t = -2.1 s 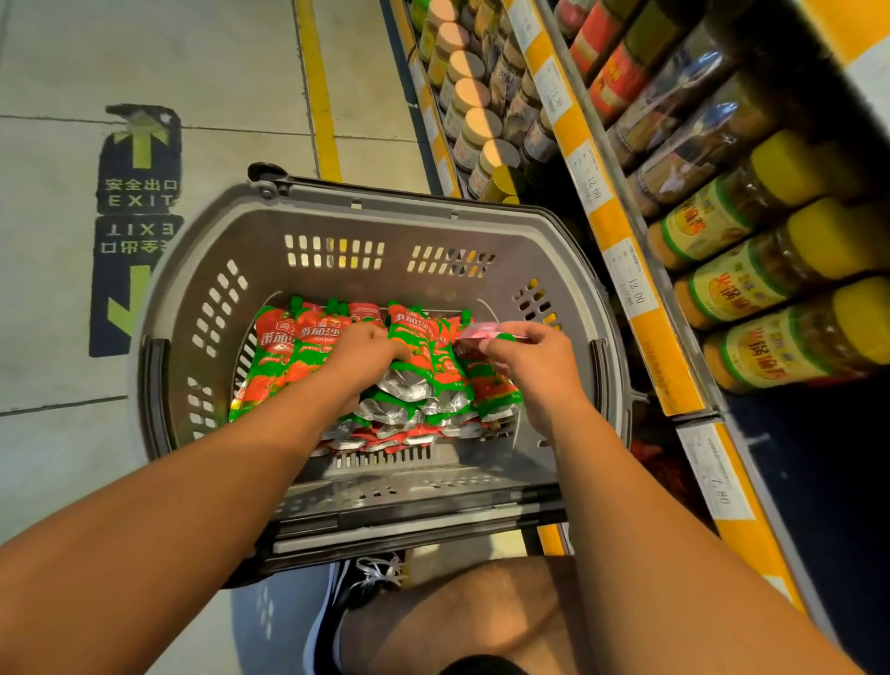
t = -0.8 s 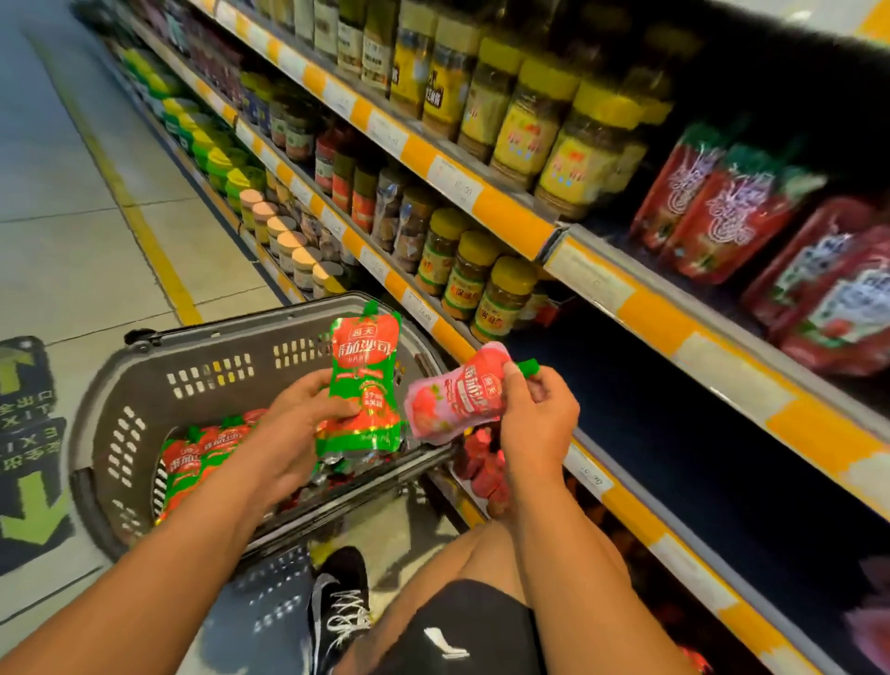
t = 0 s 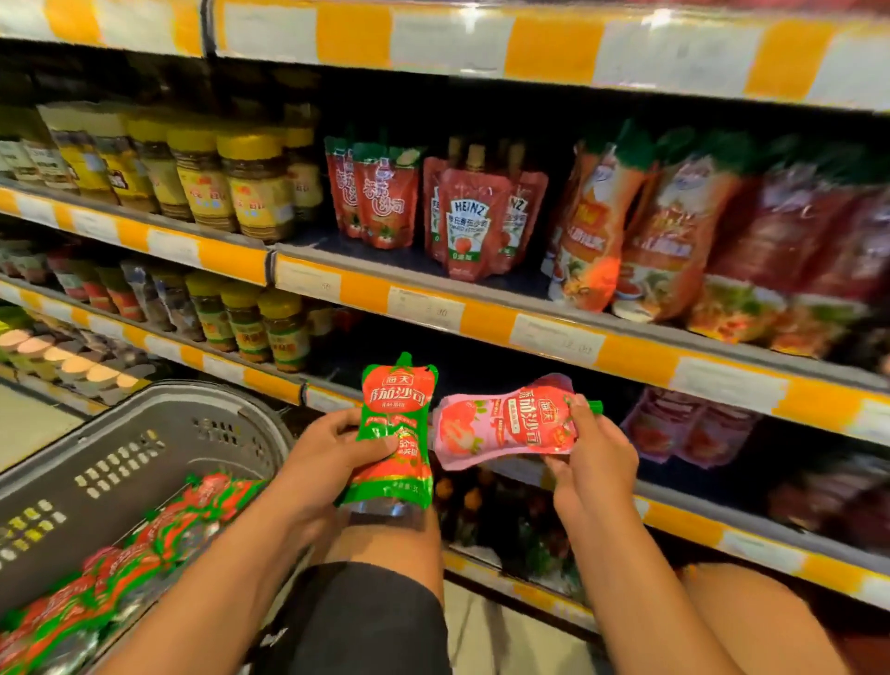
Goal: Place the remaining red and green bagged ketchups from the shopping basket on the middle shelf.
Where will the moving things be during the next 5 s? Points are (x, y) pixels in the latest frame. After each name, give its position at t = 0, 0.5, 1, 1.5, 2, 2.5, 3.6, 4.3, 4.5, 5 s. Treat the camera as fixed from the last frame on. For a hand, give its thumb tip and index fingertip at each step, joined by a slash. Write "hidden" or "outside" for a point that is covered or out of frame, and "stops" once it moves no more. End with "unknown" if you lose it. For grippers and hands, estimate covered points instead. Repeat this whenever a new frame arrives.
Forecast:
pink ketchup pouch: (505, 423) (662, 463) (737, 473) (754, 456) (745, 458) (739, 450) (705, 440) stops
red and green ketchup pouch: (394, 437) (525, 453) (570, 456) (558, 416) (549, 402) (553, 395) (591, 362) stops
left hand: (399, 447)/(388, 423) (549, 476)/(536, 443) (597, 491)/(591, 450) (595, 436)/(585, 397) (580, 425)/(567, 388) (566, 433)/(562, 401) (576, 370)/(572, 349) (558, 385)/(554, 347) (531, 398)/(529, 368) (360, 407)/(365, 379)
right hand: (567, 397)/(561, 410) (713, 428)/(721, 453) (787, 434)/(777, 460) (783, 432)/(773, 432) (724, 435)/(739, 416) (728, 468)/(738, 448) (591, 517)/(594, 458) (549, 482)/(559, 437) (520, 457)/(532, 416) (426, 417)/(435, 390)

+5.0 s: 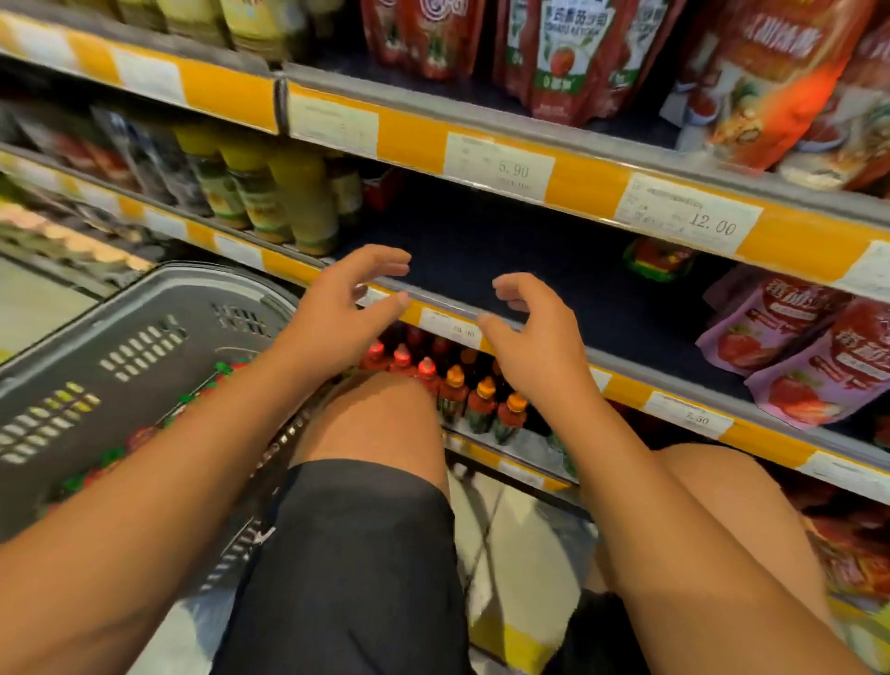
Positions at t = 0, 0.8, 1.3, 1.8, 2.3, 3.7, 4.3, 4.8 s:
red and green ketchup pouch: hidden (140, 490) (140, 490) (145, 492) (138, 486) (186, 377) (398, 287) (540, 277)
red and green ketchup pouch: hidden (219, 386) (219, 386) (228, 385) (228, 383) (271, 308) (519, 286) (650, 302)
left hand: (405, 297)/(409, 263) (89, 446)/(81, 433) (105, 496)/(96, 490) (126, 489)/(82, 489) (123, 481)/(76, 476) (165, 381)/(175, 378) (400, 274)/(403, 287) (550, 283)/(537, 276)
right hand: (483, 313)/(494, 281) (139, 426)/(152, 394) (189, 417)/(205, 398) (204, 420)/(238, 397) (196, 432)/(237, 403) (280, 334)/(286, 324) (531, 305)/(525, 296) (645, 328)/(658, 315)

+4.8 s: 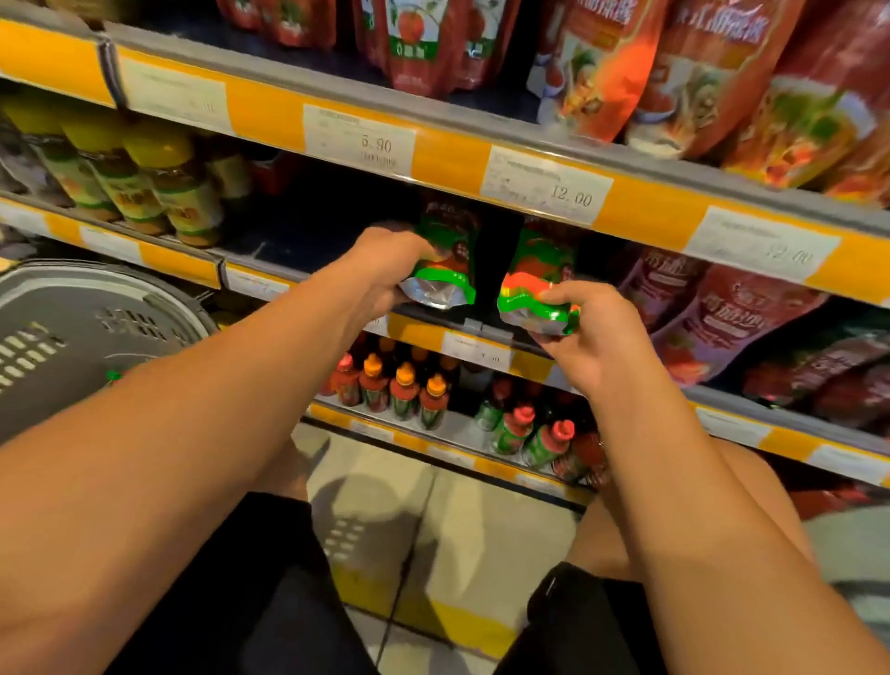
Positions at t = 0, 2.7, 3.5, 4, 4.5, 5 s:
red and green ketchup pouch: (444, 259) hidden (493, 208) (490, 215) stops
red and green ketchup pouch: (540, 278) hidden hidden (558, 231) (551, 242) (551, 242)

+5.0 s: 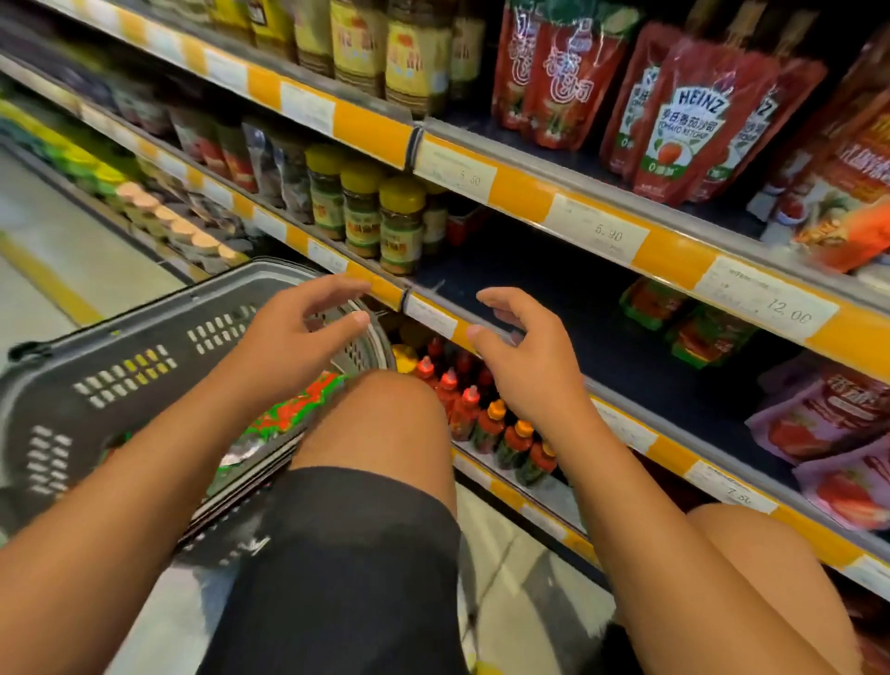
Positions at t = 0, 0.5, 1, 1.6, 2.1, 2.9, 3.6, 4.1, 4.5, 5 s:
red and green ketchup pouch: hidden (160, 491) (160, 491) (158, 474) (166, 461) (176, 459) (168, 458) (174, 402) (248, 347) (438, 338)
red and green ketchup pouch: hidden (233, 428) (233, 428) (233, 428) (229, 427) (227, 430) (234, 404) (272, 338) (349, 323) (561, 365)
left hand: (364, 314)/(373, 287) (158, 395)/(157, 372) (148, 443)/(143, 450) (157, 479)/(119, 454) (161, 470)/(138, 418) (169, 465)/(146, 449) (174, 455)/(156, 437) (190, 415)/(170, 393) (260, 351)/(252, 341) (472, 355)/(456, 332)
right hand: (469, 325)/(474, 294) (197, 369)/(210, 337) (219, 413)/(230, 396) (223, 422)/(257, 401) (229, 433)/(263, 410) (206, 449)/(241, 438) (240, 415)/(246, 408) (284, 376)/(290, 344) (358, 369)/(365, 337) (564, 397)/(568, 369)

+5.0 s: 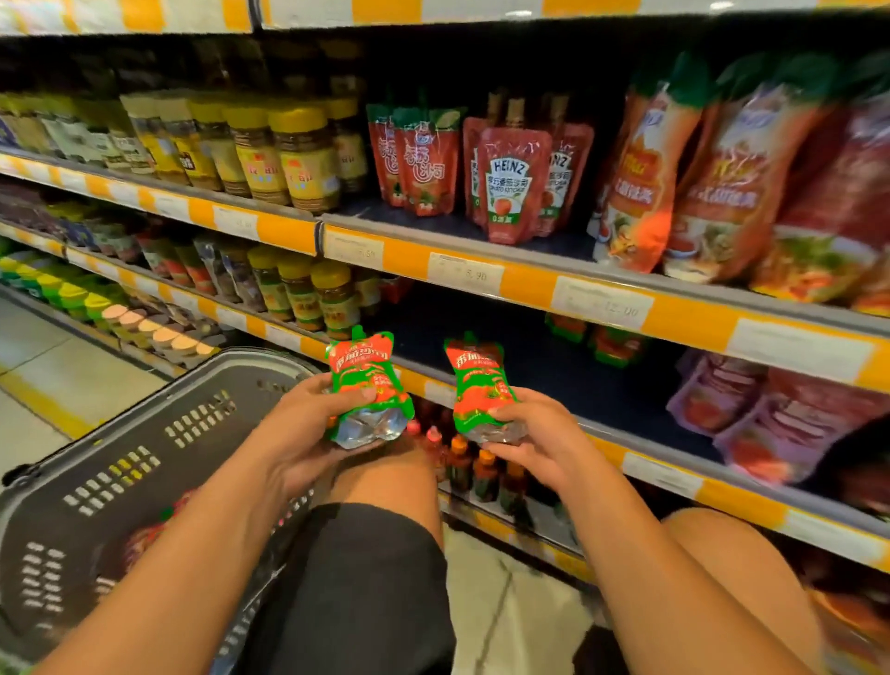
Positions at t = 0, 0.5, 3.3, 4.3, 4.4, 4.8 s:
red and green ketchup pouch: (367, 390) (481, 380) (591, 318) (580, 325) stops
red and green ketchup pouch: (483, 391) (599, 378) (628, 339) (610, 346) (609, 343) (612, 350)
left hand: (378, 398)/(374, 381) (494, 412)/(482, 370) (569, 331)/(565, 303) (542, 337)/(537, 319) (537, 342)/(534, 325) (469, 357)/(472, 336)
right hand: (485, 420)/(491, 394) (594, 419)/(599, 391) (609, 364)/(636, 343) (612, 369)/(619, 365) (593, 370)/(598, 360) (487, 363)/(494, 343)

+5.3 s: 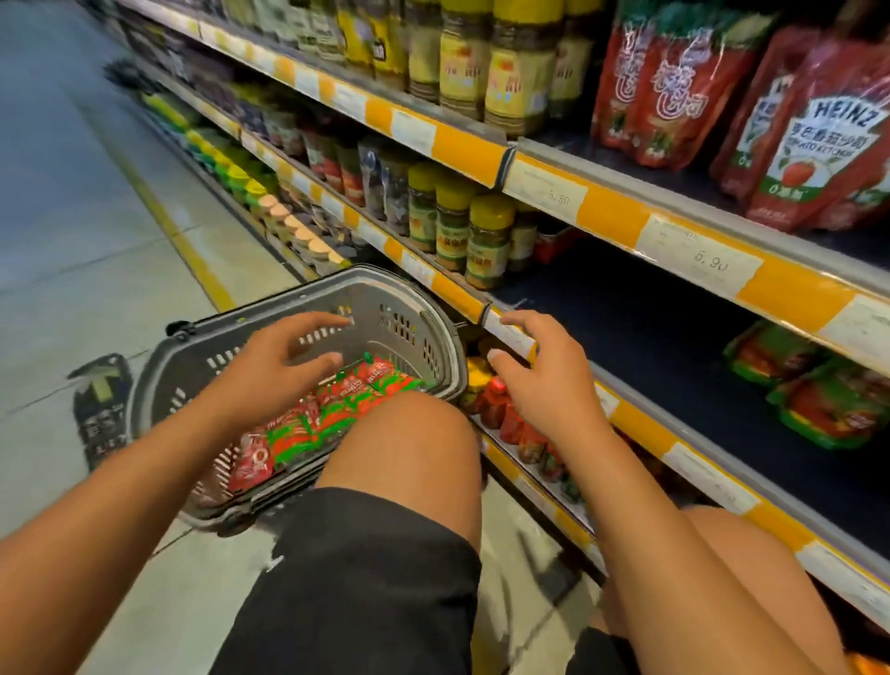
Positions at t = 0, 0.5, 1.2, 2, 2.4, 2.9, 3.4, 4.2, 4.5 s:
red and green ketchup pouch: (292, 434) (292, 434) (289, 428) (294, 433) (302, 422) (301, 425) (314, 399) (331, 350) (393, 327)
red and green ketchup pouch: (394, 379) (394, 379) (394, 379) (390, 387) (394, 387) (396, 390) (387, 374) (421, 315) (495, 316)
left hand: (341, 355)/(352, 321) (241, 399)/(239, 375) (286, 420)/(276, 414) (296, 446)/(289, 425) (292, 432)/(285, 412) (296, 427)/(280, 395) (314, 408)/(298, 392) (326, 354)/(321, 343) (389, 340)/(388, 327)
right hand: (491, 349)/(499, 316) (288, 359)/(296, 330) (371, 385)/(381, 376) (382, 394)/(396, 388) (374, 401)/(403, 377) (366, 390)/(380, 391) (373, 371)/(381, 371) (409, 331)/(422, 314) (481, 346)/(501, 325)

